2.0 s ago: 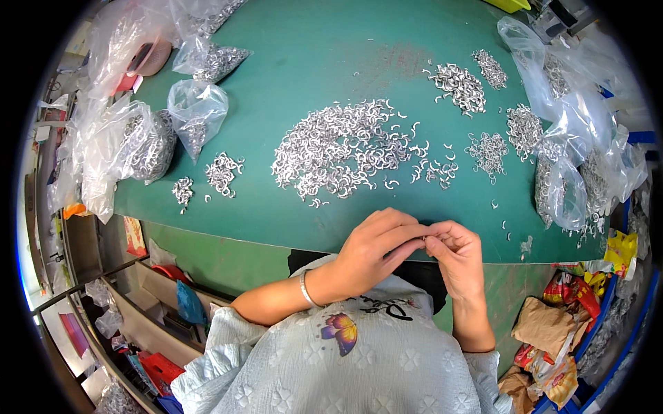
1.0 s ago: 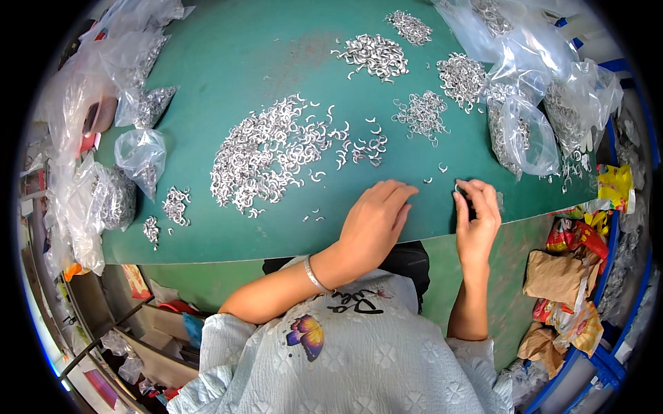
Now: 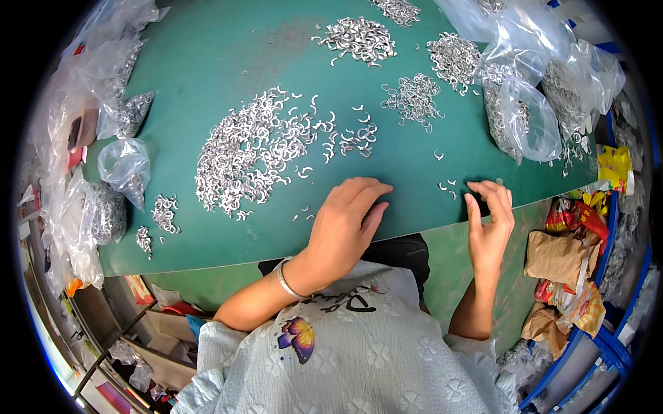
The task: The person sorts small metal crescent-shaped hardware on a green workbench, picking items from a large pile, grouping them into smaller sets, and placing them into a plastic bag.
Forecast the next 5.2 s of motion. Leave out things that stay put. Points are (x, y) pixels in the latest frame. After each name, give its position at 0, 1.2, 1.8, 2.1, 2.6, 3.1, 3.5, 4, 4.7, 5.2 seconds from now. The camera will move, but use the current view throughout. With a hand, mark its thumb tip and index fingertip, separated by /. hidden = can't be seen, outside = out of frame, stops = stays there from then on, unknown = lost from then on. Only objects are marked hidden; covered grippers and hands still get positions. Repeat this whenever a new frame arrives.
handful of metal crescent pieces: hidden hidden hidden hidden hidden hidden (310, 211) (313, 237) (297, 216) (285, 201)
right hand: (464, 199)/(471, 187) (341, 217)/(341, 208) (309, 247)/(305, 237) (328, 219)/(321, 206) (333, 207)/(330, 201) (334, 205)/(331, 202) (330, 207)/(330, 203) (321, 219)/(316, 209) (322, 173)/(320, 162) (316, 178)/(314, 172)

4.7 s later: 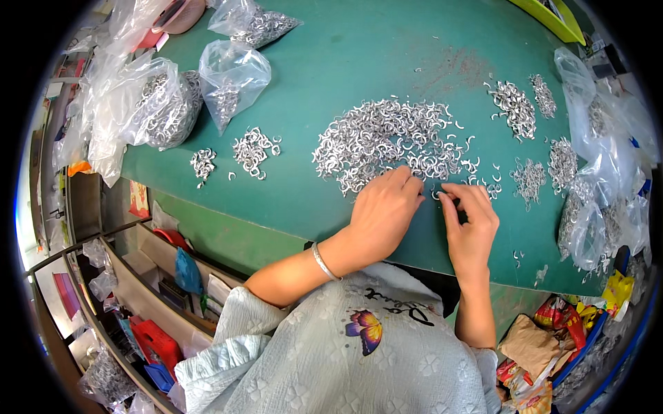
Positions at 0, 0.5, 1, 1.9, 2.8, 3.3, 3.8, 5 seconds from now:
handful of metal crescent pieces: (413, 228) (413, 210) (419, 197) (428, 176) (453, 201) (429, 235) (494, 161) hidden
small cluster of metal crescents: (487, 187) (477, 188) (467, 189) (476, 195) (483, 184) hidden hidden hidden
left hand: (421, 198)/(417, 190) (418, 211)/(426, 204) (426, 191)/(433, 175) (423, 189)/(428, 175) (451, 199)/(450, 210) (434, 227)/(457, 225) (510, 141)/(516, 146) (458, 202)/(471, 192)
right hand: (441, 199)/(446, 190) (443, 204)/(448, 200) (461, 209)/(469, 178) (460, 186)/(468, 176) (462, 217)/(465, 204) (461, 225)/(466, 194) (529, 245)/(530, 235) (535, 237)/(534, 235)

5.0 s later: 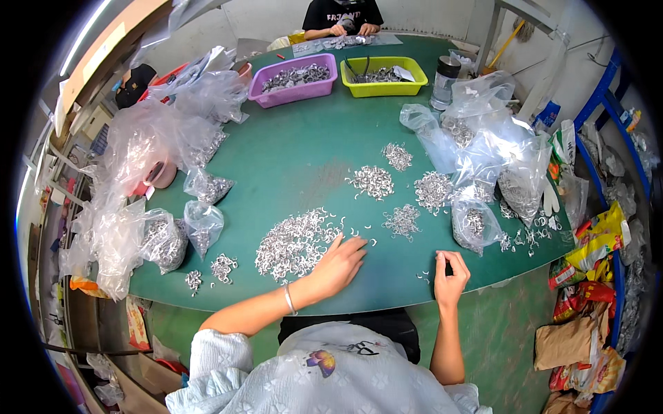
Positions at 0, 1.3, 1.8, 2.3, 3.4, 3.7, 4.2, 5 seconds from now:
crumpled clear plastic bag: (112, 236) (112, 236) (112, 243) (109, 241) (108, 245) (108, 240) (91, 227) (96, 234)
left hand: (359, 263)/(367, 253) (131, 238)/(120, 238) (104, 228)/(103, 230) (106, 260)/(101, 260) (120, 252)/(119, 246) (115, 250)/(116, 243) (99, 254)/(96, 248) (125, 204)/(114, 193)
right hand: (440, 255)/(440, 254) (401, 215)/(407, 216) (392, 209)/(404, 213) (393, 211)/(405, 214) (387, 209)/(396, 209) stops

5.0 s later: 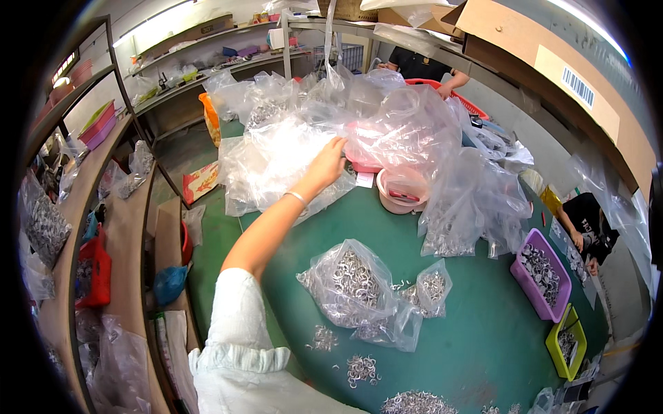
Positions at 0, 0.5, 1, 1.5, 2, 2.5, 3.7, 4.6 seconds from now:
large clear plastic bag: (407, 128) (403, 121) (397, 112) (324, 115) (338, 132) stops
medium clear plastic bag: hidden hidden hidden (424, 135) (424, 135) (424, 135) (401, 136) (379, 97)
left hand: (340, 159)/(343, 136) (365, 146)/(362, 133) (343, 80)/(341, 81) (260, 91)/(256, 92) (381, 172)/(390, 163) (367, 152)/(376, 143) (380, 152)/(380, 150) (350, 113)/(353, 109)

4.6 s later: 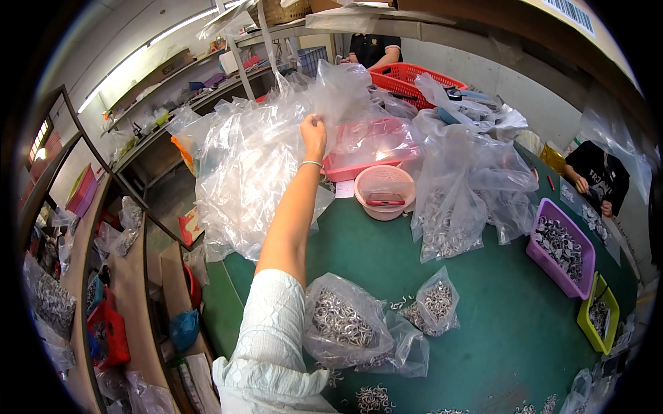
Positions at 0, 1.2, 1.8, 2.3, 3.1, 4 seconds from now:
medium clear plastic bag: (337, 98) (331, 116) (336, 104) (336, 104) hidden hidden
small clear plastic bag: (375, 140) (375, 140) (376, 140) (385, 139) (511, 175) outside
left hand: (318, 121)/(321, 117) (320, 155)/(315, 140) (377, 165)/(374, 159) (387, 140)/(386, 141) (502, 220)/(504, 223) outside
right hand: outside (382, 365)/(385, 335) (378, 364)/(383, 337) (379, 363)/(383, 336) (380, 358)/(400, 327) outside

